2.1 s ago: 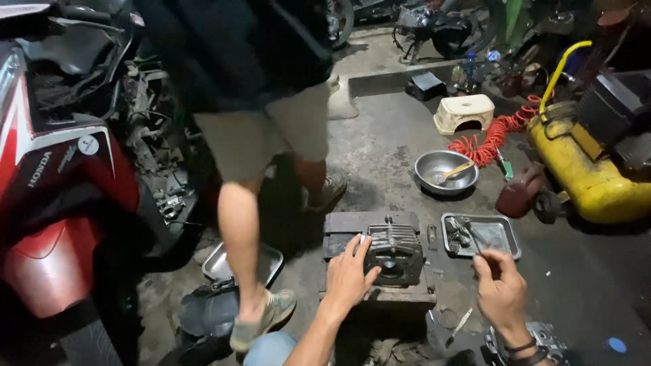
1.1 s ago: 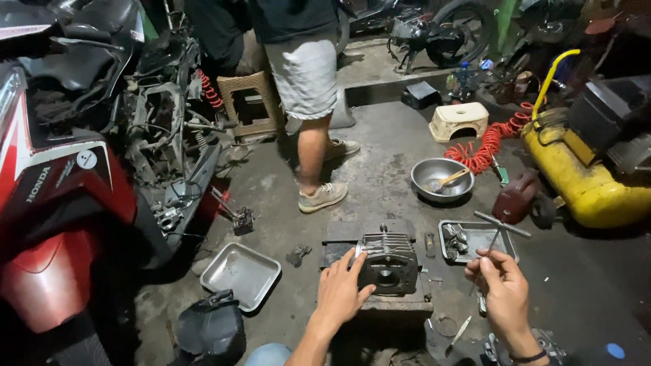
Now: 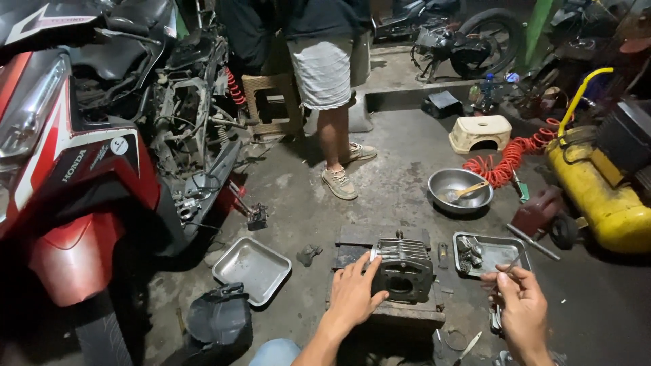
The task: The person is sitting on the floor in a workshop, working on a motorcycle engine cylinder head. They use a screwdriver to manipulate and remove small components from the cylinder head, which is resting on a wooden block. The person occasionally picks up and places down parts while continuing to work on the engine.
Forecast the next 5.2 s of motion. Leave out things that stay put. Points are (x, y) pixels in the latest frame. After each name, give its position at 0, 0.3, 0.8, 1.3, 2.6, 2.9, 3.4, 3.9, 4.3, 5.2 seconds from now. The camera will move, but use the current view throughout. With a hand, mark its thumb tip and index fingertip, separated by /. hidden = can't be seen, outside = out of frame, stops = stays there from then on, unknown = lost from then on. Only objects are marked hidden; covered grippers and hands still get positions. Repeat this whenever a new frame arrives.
metal T-handle tool: (516, 260) (524, 249) (502, 247) (516, 254) (494, 258) (493, 258) (480, 236) (469, 232) stops
left hand: (386, 293)/(378, 257) (387, 296)/(382, 257) (383, 273)/(382, 260) (380, 272)/(378, 258) (377, 275)/(364, 283) (376, 273)/(359, 281) (374, 272)/(371, 265) (365, 272)/(361, 265) stops
right hand: (503, 276)/(498, 268) (510, 263)/(504, 258) (488, 261)/(486, 259) (500, 266)/(497, 264) (485, 269)/(480, 268) (482, 269)/(477, 267) (461, 250)/(457, 245) (452, 239)/(447, 236) (455, 239)/(452, 238) (456, 242)/(456, 238)

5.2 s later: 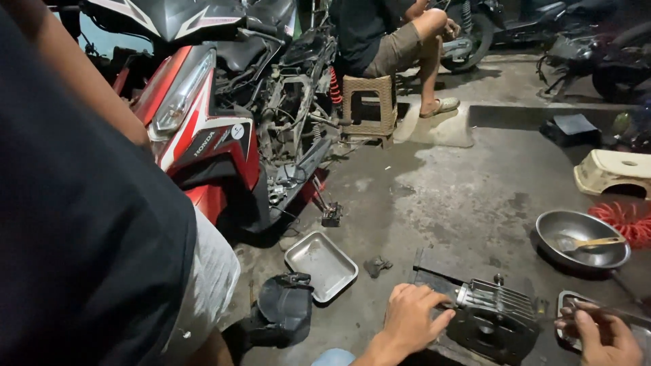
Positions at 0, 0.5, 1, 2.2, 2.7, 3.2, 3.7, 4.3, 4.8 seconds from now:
metal T-handle tool: (604, 308) (605, 312) (605, 312) (604, 310) (600, 324) (620, 324) (608, 317) (600, 313) (599, 310)
left hand: (452, 313)/(448, 302) (454, 313)/(448, 301) (454, 314)/(450, 303) (456, 319)/(449, 307) (452, 318)/(446, 307) (455, 306)/(451, 297) (462, 299)/(459, 291) (472, 292)/(473, 283) (472, 297)/(473, 286)
right hand: (579, 310)/(580, 306) (583, 310)/(579, 306) (586, 311)/(583, 308) (583, 310)/(580, 307) (580, 333)/(574, 329) (602, 323)/(597, 325) (589, 319)/(582, 318) (575, 320)/(571, 317) (564, 326)/(564, 323)

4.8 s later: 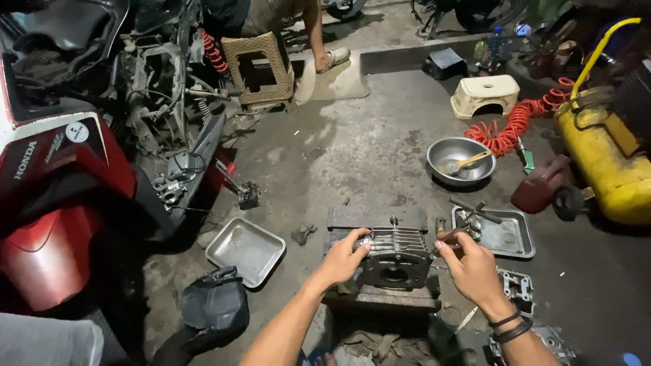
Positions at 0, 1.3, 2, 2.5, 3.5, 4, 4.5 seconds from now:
metal T-handle tool: (462, 224) (452, 217) (455, 223) (447, 234) (458, 232) (459, 229) (451, 237)
left hand: (368, 245)/(370, 233) (375, 261)/(374, 236) (377, 264)/(377, 243) (376, 260)/(379, 243) (378, 264)/(379, 243) stops
right hand: (439, 245)/(440, 242) (429, 244)/(434, 243) (431, 245)/(435, 248) (417, 246)/(415, 241) (416, 244)/(418, 249) (420, 237)/(425, 247) (411, 247)/(411, 246)

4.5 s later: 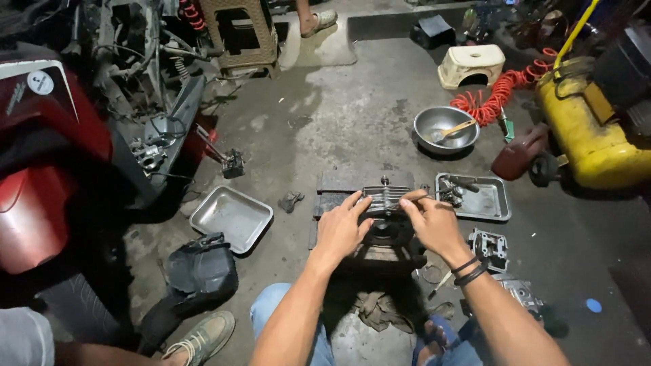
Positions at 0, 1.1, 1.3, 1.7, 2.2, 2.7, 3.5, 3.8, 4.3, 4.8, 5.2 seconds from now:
metal T-handle tool: (441, 191) (454, 181) (444, 186) (439, 192) (447, 185) (453, 177) (459, 191) (457, 187) (455, 190) (452, 194) (472, 205)
right hand: (402, 202)/(402, 202) (415, 196)/(413, 198) (401, 198)/(402, 200) (400, 202)/(398, 198) (410, 199)/(408, 197) (416, 196)/(416, 198) (422, 204)/(418, 204) (426, 204)/(424, 204) (429, 204)/(428, 204) (431, 201)/(427, 199) (442, 208)/(441, 206)

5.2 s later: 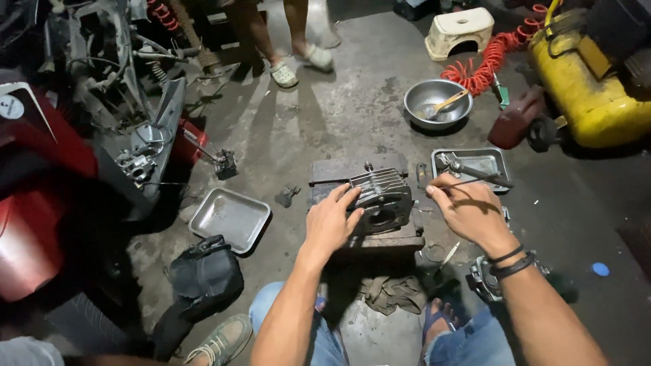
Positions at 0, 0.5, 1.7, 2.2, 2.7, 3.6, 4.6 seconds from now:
metal T-handle tool: (463, 183) (477, 205) (457, 225) (434, 235) (436, 237) (431, 238) (431, 239)
left hand: (359, 212)/(358, 191) (366, 203)/(359, 182) (367, 210)/(360, 173) stops
right hand: (433, 189)/(431, 187) (454, 210)/(453, 212) (433, 209)/(434, 200) (415, 227)/(414, 223) (416, 225)/(416, 224) (413, 227)/(416, 227) (415, 228)/(417, 229)

